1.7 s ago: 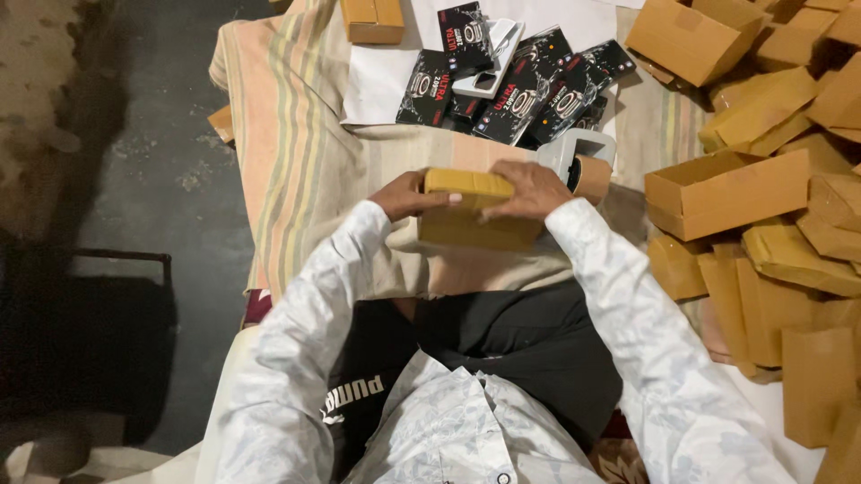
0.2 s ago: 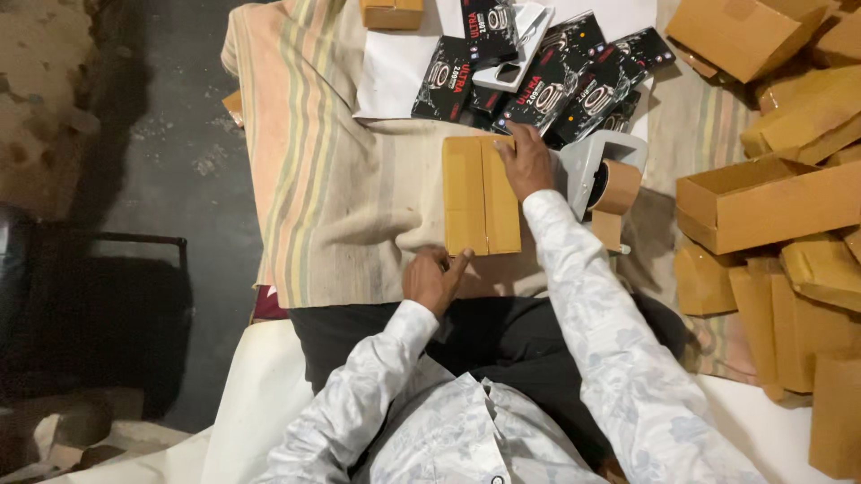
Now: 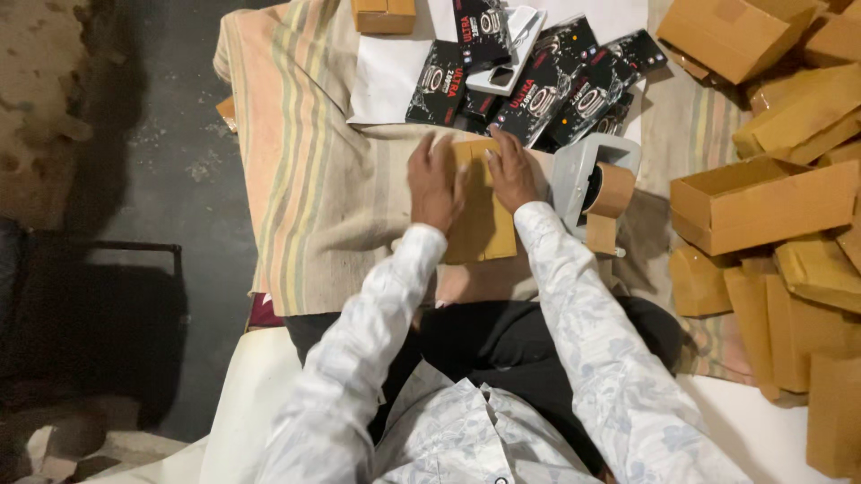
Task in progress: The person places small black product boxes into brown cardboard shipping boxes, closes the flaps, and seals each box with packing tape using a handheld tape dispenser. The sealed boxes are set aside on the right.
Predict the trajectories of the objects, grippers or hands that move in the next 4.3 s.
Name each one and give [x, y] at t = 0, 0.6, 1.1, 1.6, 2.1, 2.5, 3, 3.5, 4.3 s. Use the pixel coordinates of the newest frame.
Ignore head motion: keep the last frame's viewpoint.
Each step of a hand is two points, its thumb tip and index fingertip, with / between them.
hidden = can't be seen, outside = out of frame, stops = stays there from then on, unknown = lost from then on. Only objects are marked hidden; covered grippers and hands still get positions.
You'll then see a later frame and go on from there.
taped yellow-brown cardboard box: [478, 202] [479, 202] [487, 204] [479, 211] [478, 253] [461, 238] [421, 85] [447, 53] [482, 9]
brown cardboard shipping box: [763, 204] [763, 204] [763, 204] [763, 204] [763, 204] [763, 204] [763, 204] [763, 204] [785, 215]
left hand: [463, 172]/[447, 147] [478, 157]/[465, 149] [433, 164]/[431, 160] [439, 160]/[437, 161] [458, 223]/[410, 196] [441, 285]/[441, 272] [415, 129]/[410, 130] [464, 83]/[444, 80] [478, 243]/[476, 250]
right hand: [490, 154]/[495, 126] [478, 272]/[499, 238] [442, 197]/[463, 157] [494, 210]/[510, 179] [492, 287]/[511, 277] [501, 286]/[496, 277] [492, 235]/[500, 239] [494, 237]/[500, 237] [708, 218]/[794, 234]

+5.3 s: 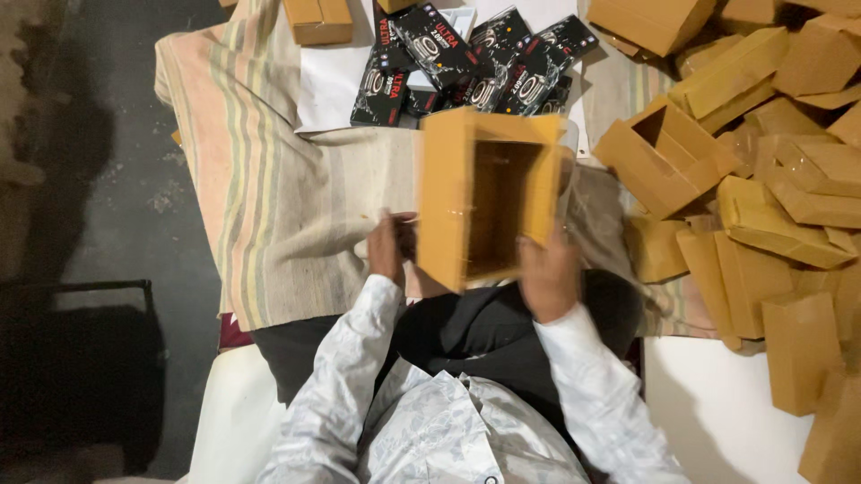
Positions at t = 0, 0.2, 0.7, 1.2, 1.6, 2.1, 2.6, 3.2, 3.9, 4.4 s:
brown cardboard shipping box: [487, 198] [433, 189] [432, 184] [429, 183] [426, 176] [455, 204] [470, 206] [457, 206] stops
black ULTRA smartwatch box: [436, 44] [436, 44] [436, 44] [438, 50] [549, 113] [607, 256] [496, 230] [457, 211] [441, 210] [445, 204]
left hand: [382, 208]/[414, 214] [372, 222]/[369, 206] [426, 240]/[383, 196] [428, 254]/[384, 204] [423, 219]/[390, 178] [416, 140]/[414, 145] [405, 195]/[398, 209] [394, 199]/[386, 216] [390, 197]/[383, 217] [391, 200]/[381, 191]
right hand: [529, 243]/[531, 223] [472, 203]/[479, 189] [463, 78]/[495, 44] [467, 67]/[464, 70] [617, 159]/[600, 138] [678, 303]/[665, 277] [537, 248]/[549, 235] [498, 215]/[509, 199] [469, 242]/[455, 191] [456, 238]/[456, 200]

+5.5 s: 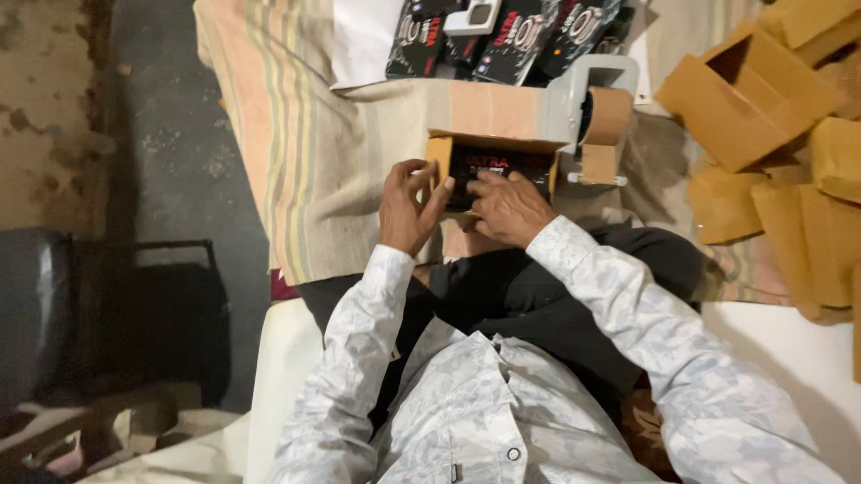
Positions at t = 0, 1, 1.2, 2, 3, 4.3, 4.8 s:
brown cardboard shipping box: [492, 175] [487, 184] [494, 181] [474, 183] stops
strip of brown packing tape: hidden hidden hidden [586, 171] [584, 217] [489, 182] [484, 187]
left hand: [448, 184]/[432, 169] [481, 208]/[483, 169] [508, 238]/[497, 166] [511, 240]/[558, 169] [518, 240]/[564, 170] [484, 234]/[430, 156] [482, 237]/[462, 163]
right hand: [481, 223]/[485, 212] [521, 221]/[524, 212] [545, 221]/[551, 216] [590, 157]/[586, 168] [583, 223]/[577, 225] [486, 192]/[481, 115] [486, 195]/[489, 119]

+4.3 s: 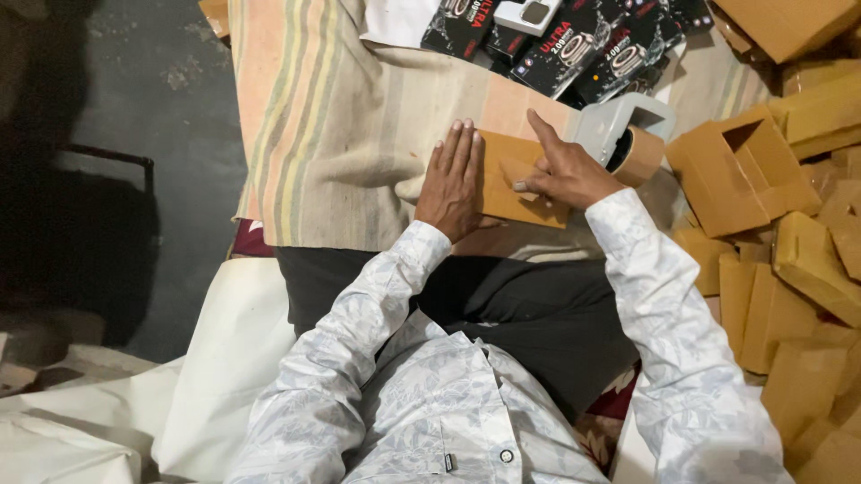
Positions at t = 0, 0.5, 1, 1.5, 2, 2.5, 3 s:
left hand: [500, 227]/[474, 133] [495, 229]/[509, 152] [495, 229]/[487, 139] [484, 195]/[475, 140] [479, 184]/[492, 143] [497, 214]/[488, 145] [479, 187]/[473, 137]
right hand: [518, 187]/[533, 108] [509, 189]/[532, 114] [541, 193]/[575, 114] [464, 233]/[502, 181] [456, 238]/[483, 195] [496, 206]/[545, 168] [468, 217]/[509, 153]

